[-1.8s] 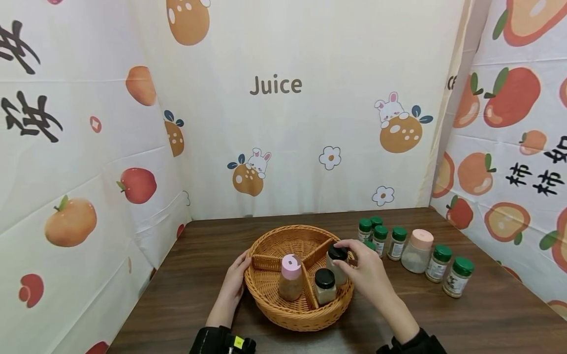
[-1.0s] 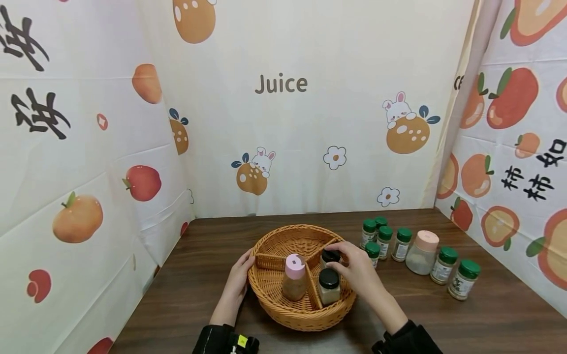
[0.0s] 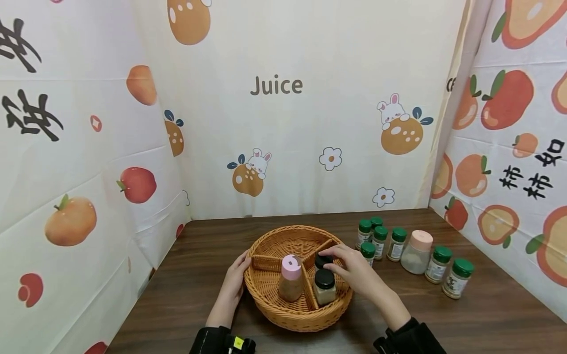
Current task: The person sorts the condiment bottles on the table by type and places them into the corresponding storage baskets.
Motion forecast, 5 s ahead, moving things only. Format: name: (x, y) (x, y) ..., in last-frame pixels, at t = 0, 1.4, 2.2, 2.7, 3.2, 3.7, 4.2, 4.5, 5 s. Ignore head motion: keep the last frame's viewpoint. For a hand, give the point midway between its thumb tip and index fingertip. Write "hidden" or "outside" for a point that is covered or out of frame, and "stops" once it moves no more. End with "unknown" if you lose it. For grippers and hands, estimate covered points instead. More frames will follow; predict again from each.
green-capped spice bottle: (368, 256) (368, 256) (368, 256) (366, 262) (366, 262) (365, 263) (361, 252) (357, 242) (337, 229)
right hand: (321, 262) (341, 249) (361, 247) (362, 250) (362, 250) (363, 250) (361, 239) (356, 229) (337, 217)

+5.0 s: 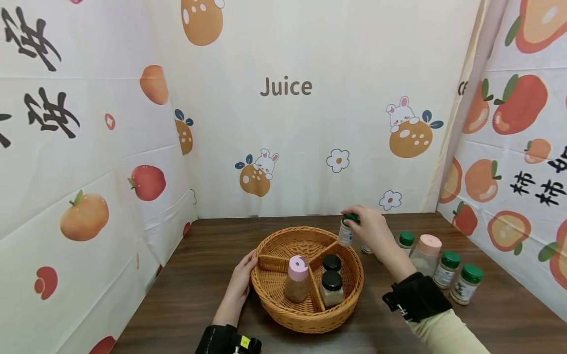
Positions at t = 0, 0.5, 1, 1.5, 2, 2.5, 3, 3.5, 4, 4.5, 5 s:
green-capped spice bottle: (347, 230) (326, 230) (310, 227) (291, 224) (279, 217) (271, 219) (264, 229) (266, 236) (267, 242) stops
right hand: (344, 219) (321, 221) (304, 217) (285, 214) (271, 206) (262, 208) (255, 218) (257, 226) (259, 233) (260, 240) (262, 234)

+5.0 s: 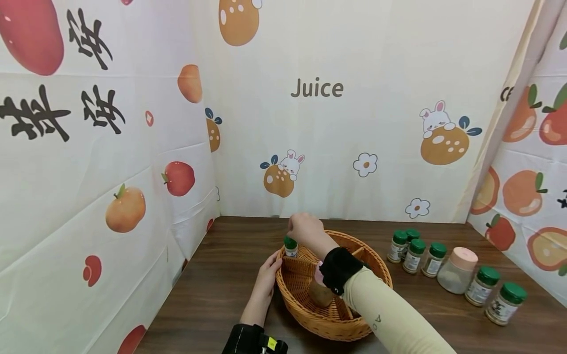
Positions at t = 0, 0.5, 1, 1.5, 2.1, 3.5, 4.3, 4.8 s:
green-capped spice bottle: (398, 247) (398, 247) (398, 247) (398, 247) (398, 247) (396, 249) (395, 229) (387, 222)
right hand: (289, 235) (305, 221) (335, 209) (360, 211) (384, 222) (399, 239) (396, 219) (388, 211)

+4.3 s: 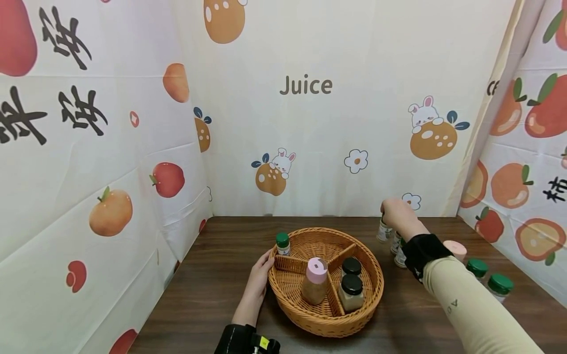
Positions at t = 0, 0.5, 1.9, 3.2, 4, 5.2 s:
green-capped spice bottle: (385, 225) (377, 218) (327, 220) (300, 225) (293, 232) (293, 241)
right hand: (387, 215) (379, 207) (327, 207) (298, 216) (289, 222) (289, 234)

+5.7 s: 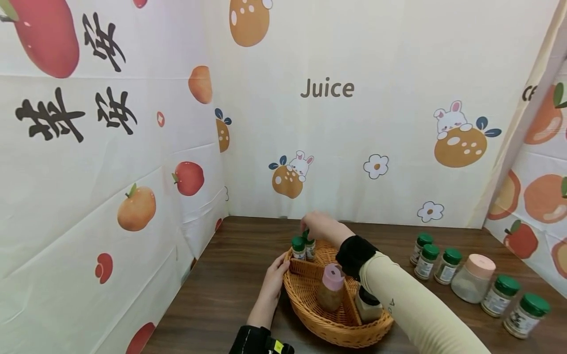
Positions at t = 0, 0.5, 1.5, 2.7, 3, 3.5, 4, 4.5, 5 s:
right hand: (306, 238) (310, 236) (352, 235) (397, 246) (405, 248) (416, 248) (423, 250) stops

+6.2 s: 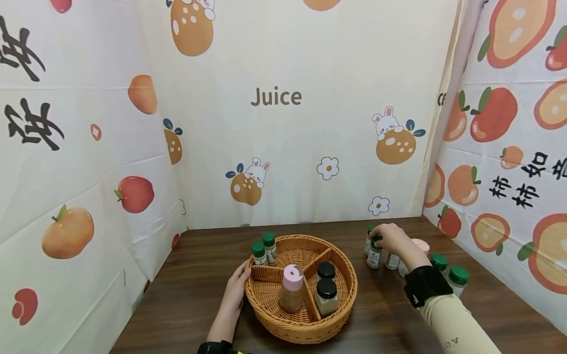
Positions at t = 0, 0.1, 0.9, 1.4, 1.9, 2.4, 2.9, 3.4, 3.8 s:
green-capped spice bottle: (374, 254) (374, 254) (374, 254) (376, 254) (378, 264) (384, 280) (397, 295) (403, 299) (401, 294)
right hand: (374, 243) (374, 243) (374, 243) (376, 245) (377, 255) (384, 270) (398, 286) (402, 289) (400, 283)

